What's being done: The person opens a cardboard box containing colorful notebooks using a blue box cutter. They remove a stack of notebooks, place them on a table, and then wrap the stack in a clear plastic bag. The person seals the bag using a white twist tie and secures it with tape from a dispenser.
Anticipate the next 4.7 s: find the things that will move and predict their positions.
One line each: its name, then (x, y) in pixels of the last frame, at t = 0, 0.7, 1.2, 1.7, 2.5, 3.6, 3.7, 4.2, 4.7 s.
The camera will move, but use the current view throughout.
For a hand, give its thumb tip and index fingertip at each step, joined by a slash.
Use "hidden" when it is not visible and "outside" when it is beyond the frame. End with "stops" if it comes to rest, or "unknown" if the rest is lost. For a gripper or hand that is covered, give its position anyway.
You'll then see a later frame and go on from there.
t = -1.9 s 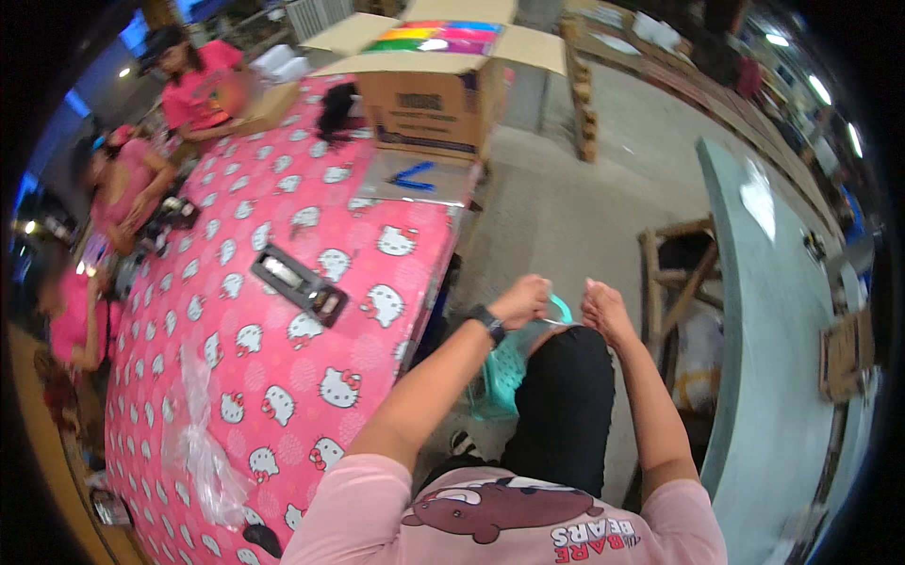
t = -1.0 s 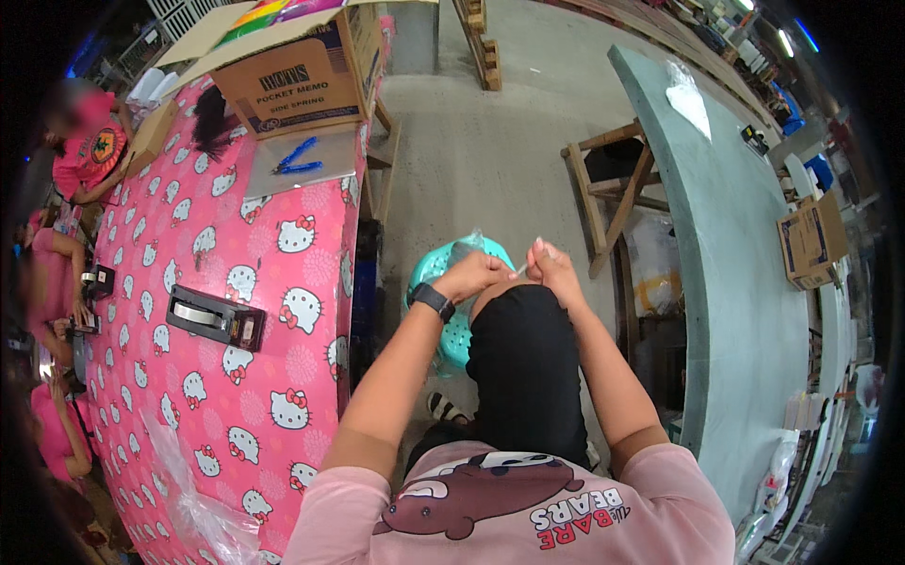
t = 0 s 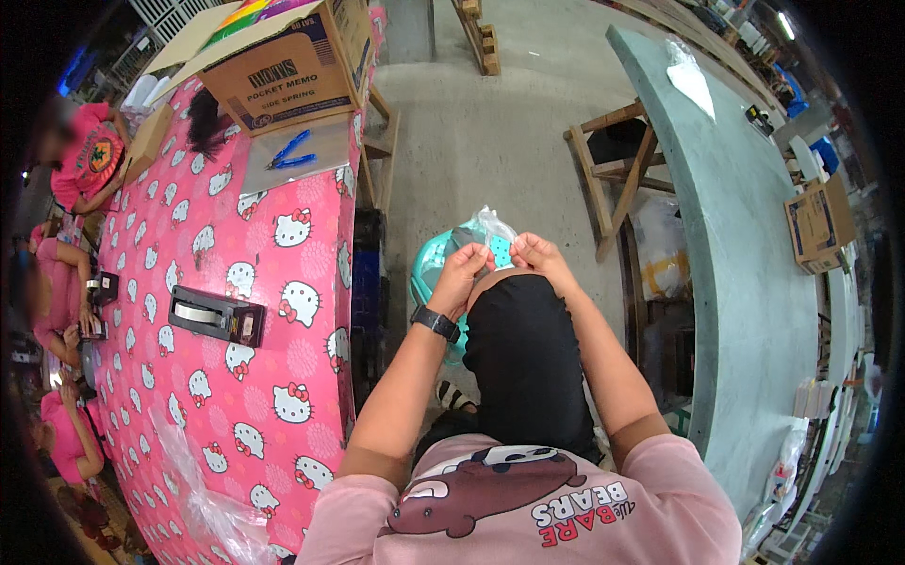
clear plastic bag: (488, 233) (464, 238) (463, 243) (458, 243) (475, 251) (445, 264) (433, 268) (407, 295) (407, 295)
left hand: (484, 248)/(489, 259) (506, 259)/(508, 269) (491, 266)/(480, 249) (495, 264)/(475, 257) (488, 274)/(479, 276) (466, 270)/(473, 259) (461, 274)/(475, 259) (440, 306)/(457, 297) (466, 337)/(475, 312)
right hand: (519, 242)/(516, 255) (488, 246)/(494, 246) (503, 267)/(509, 261) (505, 266)/(505, 265) (525, 264)/(530, 268) (543, 229)/(538, 236) (539, 232)/(532, 235) (520, 252)/(509, 262) (296, 243)/(302, 233)

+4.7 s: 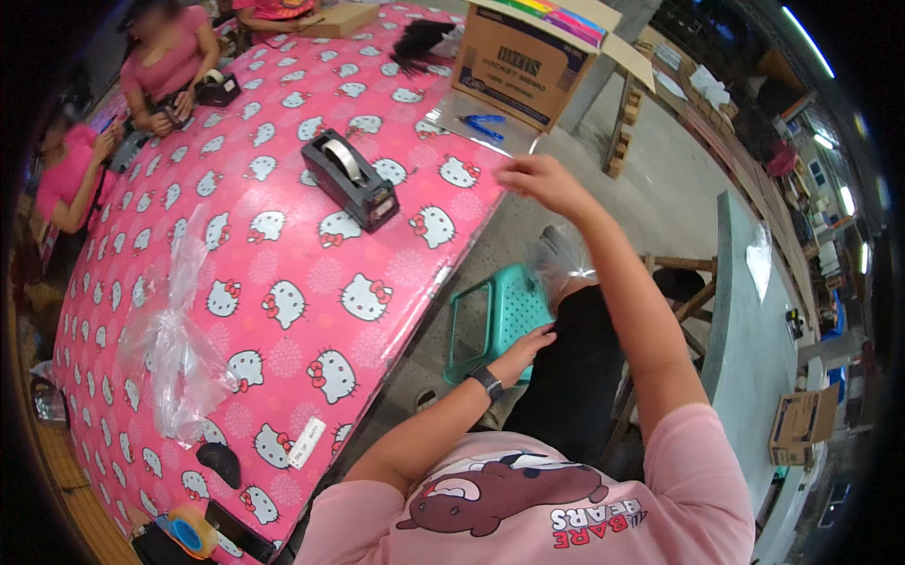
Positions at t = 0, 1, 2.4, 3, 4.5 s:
clear plastic bag: (563, 260) (563, 260) (562, 294) (558, 290) (556, 300)
left hand: (556, 332)/(558, 324) (532, 333)/(531, 307) (540, 355)/(537, 342) (526, 325)/(530, 317) (552, 334)/(555, 334)
right hand: (504, 178)/(502, 176) (582, 297)/(575, 297) (604, 354)/(601, 347) (593, 357)/(593, 348) (614, 325)/(608, 328)

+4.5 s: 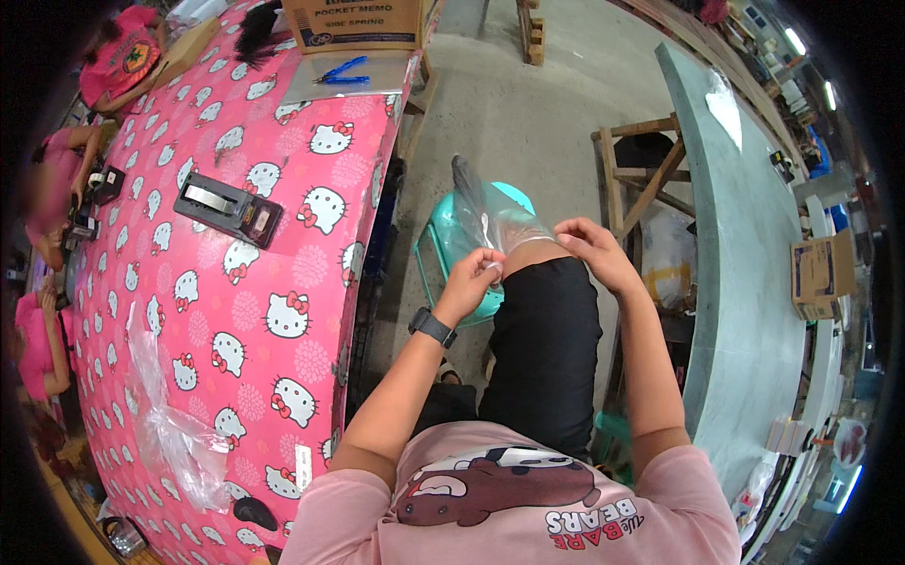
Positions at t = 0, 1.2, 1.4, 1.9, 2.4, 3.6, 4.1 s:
left hand: (498, 267)/(503, 264) (290, 226)/(281, 201) (289, 222)/(278, 202) (260, 204)/(276, 195) (278, 220)/(287, 218) (460, 203)/(461, 199) (451, 251)/(455, 248)
right hand: (564, 236)/(560, 240) (245, 201)/(250, 195) (236, 192)/(250, 192) (381, 244)/(387, 242) (400, 204)/(401, 202) (568, 269)/(570, 277) (502, 287)/(491, 282)

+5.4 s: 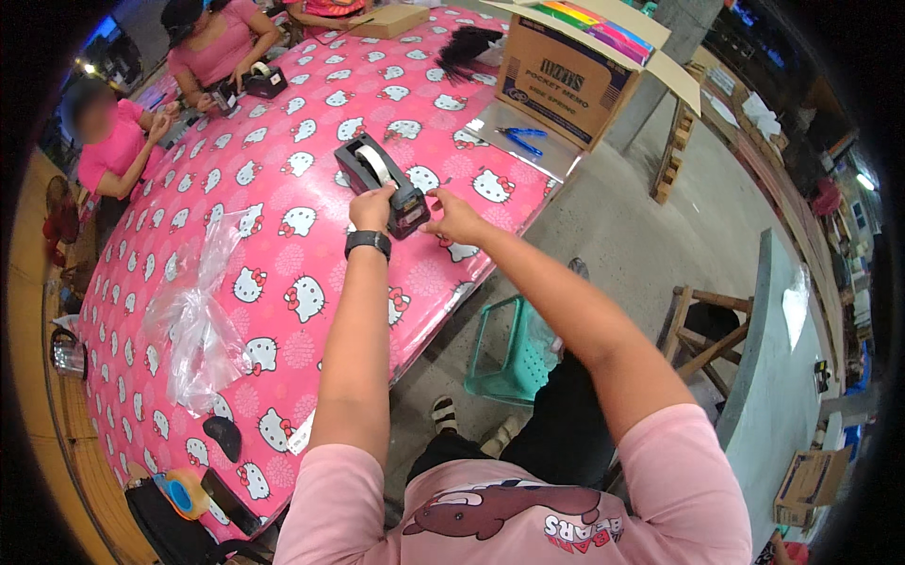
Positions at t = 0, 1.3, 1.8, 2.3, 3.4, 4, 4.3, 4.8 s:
left hand: (393, 182)/(390, 190) (394, 228)/(401, 235) (403, 214)/(402, 219) (373, 232)/(373, 235) (520, 280)/(514, 246) (528, 373)/(527, 355) (507, 357)/(506, 340) (505, 363)/(505, 351)
right hand: (422, 227)/(428, 200) (426, 290)/(433, 296) (455, 266)/(466, 264) (412, 303)/(421, 303) (680, 336)/(677, 334) (552, 411)/(552, 412) (565, 413)/(567, 419) (522, 402)/(517, 392)

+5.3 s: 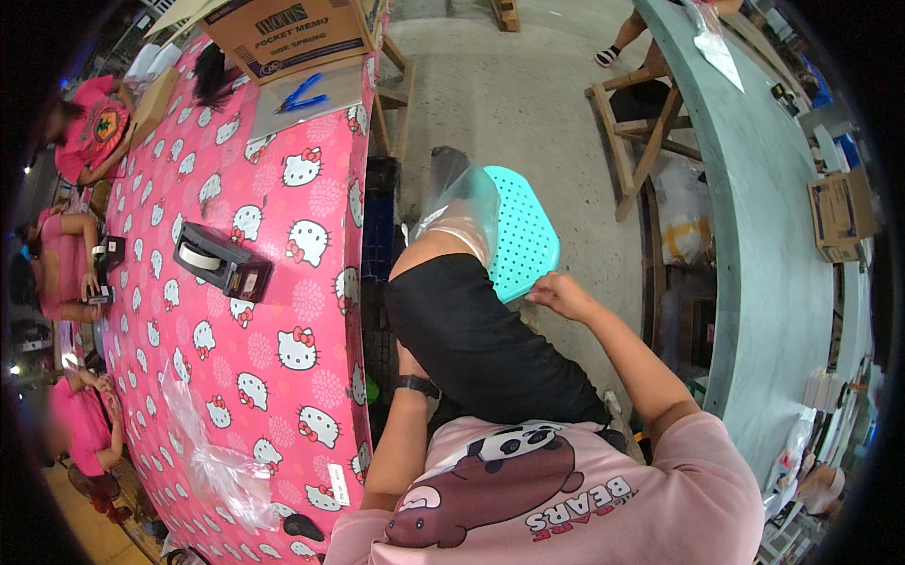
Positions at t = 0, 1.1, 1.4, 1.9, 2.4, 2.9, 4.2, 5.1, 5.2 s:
left hand: (432, 323)/(428, 310) (452, 304)/(457, 291) (439, 297)/(446, 285) (469, 296)/(479, 289) (472, 315)/(481, 308) (472, 304)/(481, 297) (472, 290)/(480, 281) (450, 325)/(457, 315) (451, 327)/(457, 316)
right hand: (530, 302)/(529, 296) (506, 326)/(496, 319) (511, 319)/(502, 319) (519, 277)/(510, 281) (505, 317)/(502, 328) (517, 332)/(505, 330) (541, 263)/(536, 263) (516, 279)/(511, 278) (514, 280)/(510, 278)

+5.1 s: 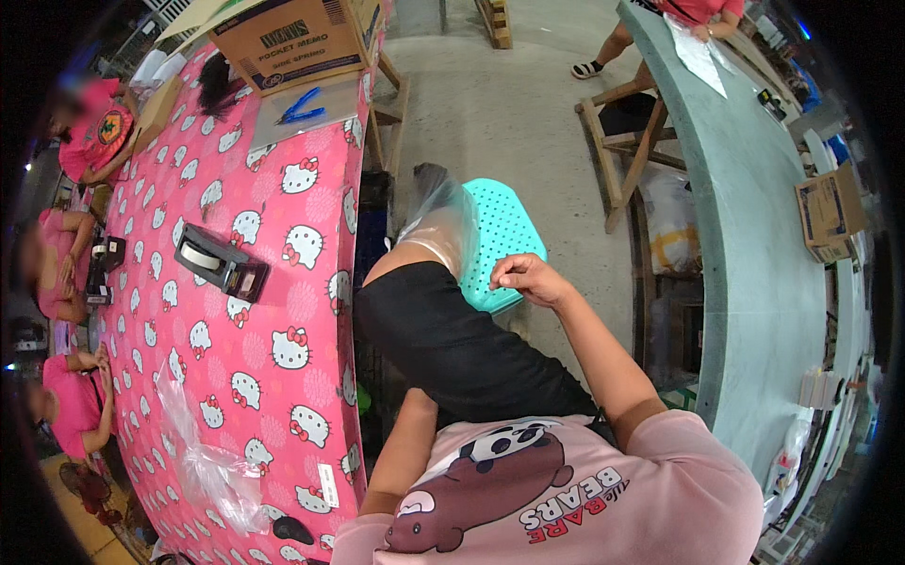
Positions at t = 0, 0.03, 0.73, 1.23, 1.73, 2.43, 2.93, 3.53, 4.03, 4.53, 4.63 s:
clear plastic bag: (440, 219) (440, 219) (440, 219) (440, 219) (470, 227) (495, 231) (491, 233) (463, 205) (435, 227) (502, 292) (502, 292)
left hand: (440, 330)/(447, 321) (441, 332)/(447, 322) (461, 349)/(466, 339) (413, 331)/(403, 320) (446, 277)/(432, 261) (508, 202)/(513, 177) (525, 211)/(536, 187) (468, 167)/(478, 165) (475, 240)/(490, 218) (292, 327)/(288, 316) (289, 345)/(281, 334)
right hand: (501, 280)/(496, 280) (499, 282)/(495, 280) (459, 277)/(455, 268) (470, 242)/(463, 225) (518, 249)/(503, 243) (514, 288)/(520, 277) (503, 323)/(512, 320) (517, 245)/(497, 217) (529, 202)/(501, 205) (568, 242)/(578, 239) (585, 236)/(594, 236)

